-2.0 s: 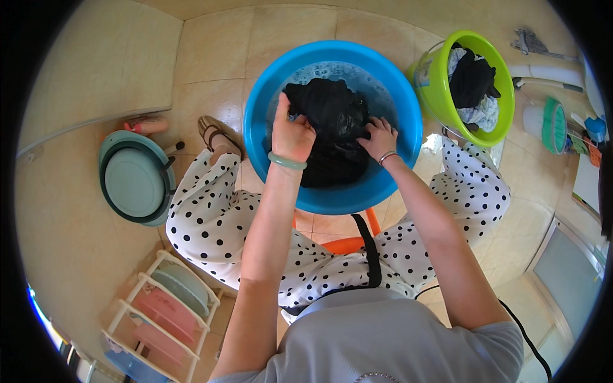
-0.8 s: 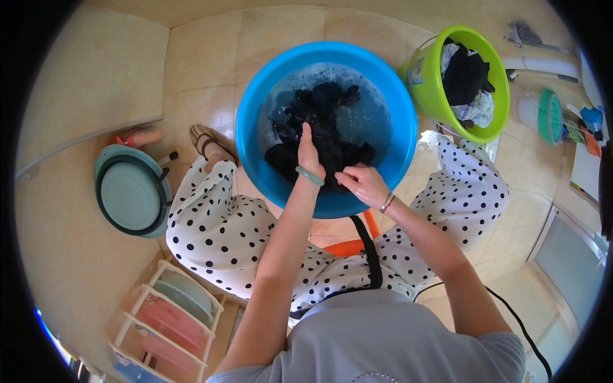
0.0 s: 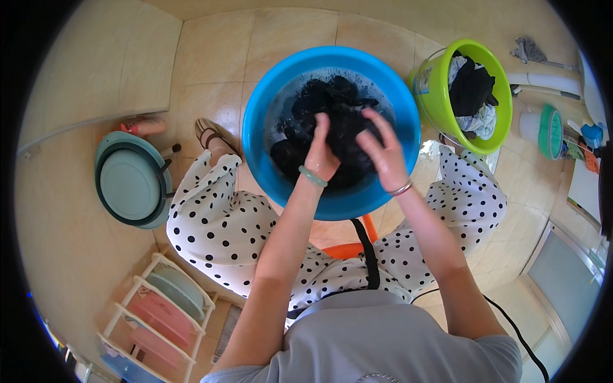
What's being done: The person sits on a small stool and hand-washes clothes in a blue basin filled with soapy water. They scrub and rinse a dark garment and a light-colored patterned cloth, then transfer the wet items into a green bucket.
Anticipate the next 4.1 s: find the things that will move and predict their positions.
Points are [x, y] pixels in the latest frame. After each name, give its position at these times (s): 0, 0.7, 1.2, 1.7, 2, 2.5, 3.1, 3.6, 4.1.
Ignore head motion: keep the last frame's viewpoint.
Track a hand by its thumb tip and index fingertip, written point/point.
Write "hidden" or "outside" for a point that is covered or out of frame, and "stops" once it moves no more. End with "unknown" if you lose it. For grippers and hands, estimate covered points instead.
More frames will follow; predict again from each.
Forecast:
wet black garment: [335, 132] [326, 126] [344, 137] [358, 125] [352, 147] [358, 128] [328, 121] [308, 139] [315, 121]
left hand: [322, 118]/[341, 116] [325, 137]/[337, 135] [335, 120]/[351, 119] [336, 134]/[371, 135] [317, 96]/[350, 96] [403, 162]/[394, 167] [290, 128]/[279, 99] [342, 131]/[339, 124] [337, 107]/[344, 111]
right hand: [359, 141]/[362, 119] [325, 151]/[330, 156] [364, 120]/[354, 123] [434, 113]/[426, 106] [408, 168]/[396, 165] [366, 119]/[368, 97] [373, 136]/[374, 113] [353, 130]/[358, 116] [317, 170]/[322, 165]

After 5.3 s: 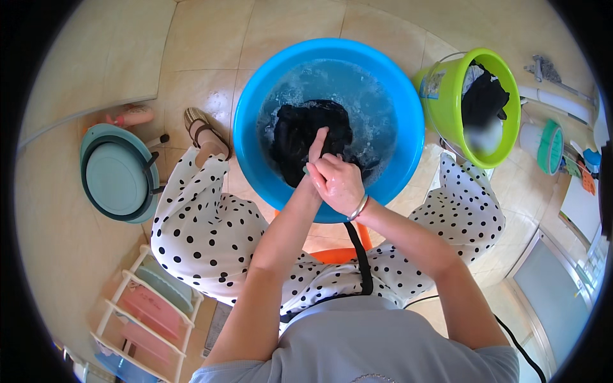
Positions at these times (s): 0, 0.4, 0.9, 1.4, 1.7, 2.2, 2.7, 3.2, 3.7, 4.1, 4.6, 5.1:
wet black garment: [308, 136] [304, 137] [306, 137] [309, 137] [316, 139] [318, 140] [326, 144] [330, 136] [314, 141] [314, 147] stops
left hand: [329, 133]/[342, 132] [326, 131]/[341, 131] [332, 134]/[347, 132] [331, 133]/[347, 134] [336, 135]/[349, 136] [342, 130]/[354, 133] [387, 170]/[388, 153] [330, 108]/[342, 104] [318, 127]/[333, 127] [332, 132]/[343, 132] [334, 136]/[347, 135] [336, 135]/[350, 133]
right hand: [317, 162]/[326, 165] [324, 147]/[332, 153] [330, 145]/[338, 151] [332, 143]/[339, 150] [350, 117]/[353, 127] [358, 119]/[360, 128] [379, 138]/[383, 124] [311, 189]/[310, 173] [321, 154]/[330, 159] [345, 129]/[351, 136] [346, 124]/[353, 132] [350, 118]/[356, 125]

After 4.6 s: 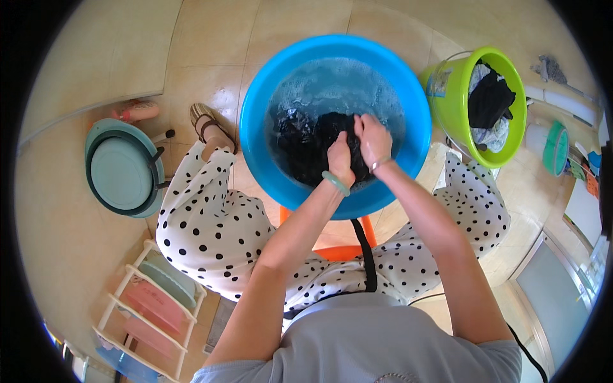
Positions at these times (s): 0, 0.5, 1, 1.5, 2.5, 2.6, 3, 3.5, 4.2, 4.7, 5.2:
wet black garment: [320, 145] [322, 143] [323, 144] [328, 147] [347, 152] [347, 150] [324, 146] [341, 134] [326, 131] [337, 126] [329, 147]
left hand: [340, 134]/[352, 133] [342, 133]/[356, 131] [344, 134]/[358, 134] [362, 126]/[371, 129] [349, 113]/[358, 112] [344, 112]/[350, 107] [336, 105]/[353, 122] [314, 100]/[305, 105] [316, 91]/[326, 92] [314, 97]/[343, 103] [319, 111]/[327, 113]
right hand: [352, 122]/[359, 130] [356, 115]/[361, 123] [360, 116]/[365, 124] [380, 113]/[377, 123] [362, 177]/[365, 154] [356, 171]/[376, 144] [324, 151]/[337, 150] [372, 97]/[379, 91] [329, 134]/[331, 119] [308, 154]/[317, 147] [335, 108]/[337, 111]

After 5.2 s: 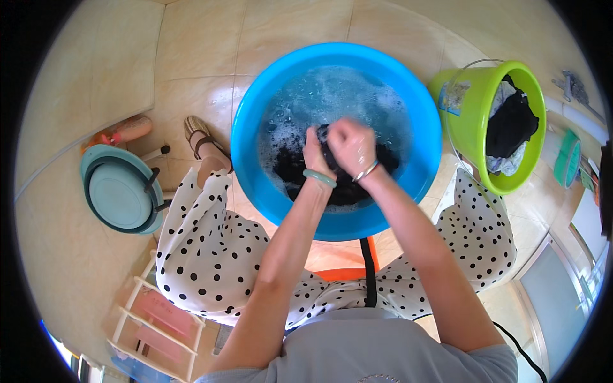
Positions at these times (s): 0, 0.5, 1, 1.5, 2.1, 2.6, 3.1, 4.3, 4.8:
wet black garment: [333, 168] [336, 159] [342, 150] [342, 154] [337, 141] [329, 148] [340, 150] [328, 156] [340, 149]
left hand: [322, 126]/[332, 126] [314, 121]/[305, 112] [332, 119]/[350, 116] [315, 122]/[340, 120] [305, 120]/[302, 117] [318, 105]/[333, 103] [305, 114]/[342, 120] [314, 106]/[319, 104] [315, 115]/[343, 119]
right hand: [339, 126]/[342, 128] [354, 132]/[361, 115] [321, 208]/[328, 194] [307, 160]/[321, 166] [365, 115]/[370, 102] [323, 155]/[328, 149] [302, 182]/[311, 179] [331, 138]/[334, 126] [304, 179]/[316, 175]

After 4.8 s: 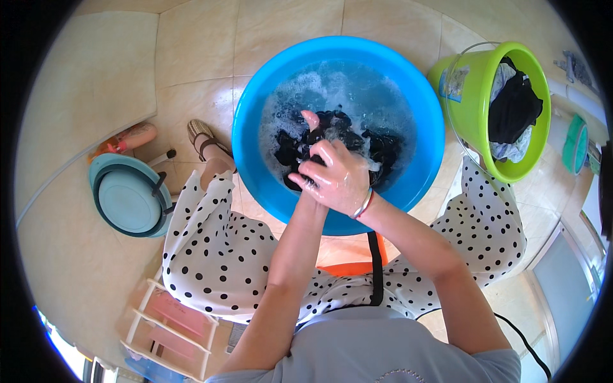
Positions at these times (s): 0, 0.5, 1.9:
wet black garment: [335, 144] [343, 145] [348, 174]
left hand: [309, 112]/[337, 113] [301, 114]/[321, 109] [332, 140]/[353, 137]
right hand: [301, 177]/[312, 172] [371, 103]/[373, 107] [360, 262]/[349, 251]

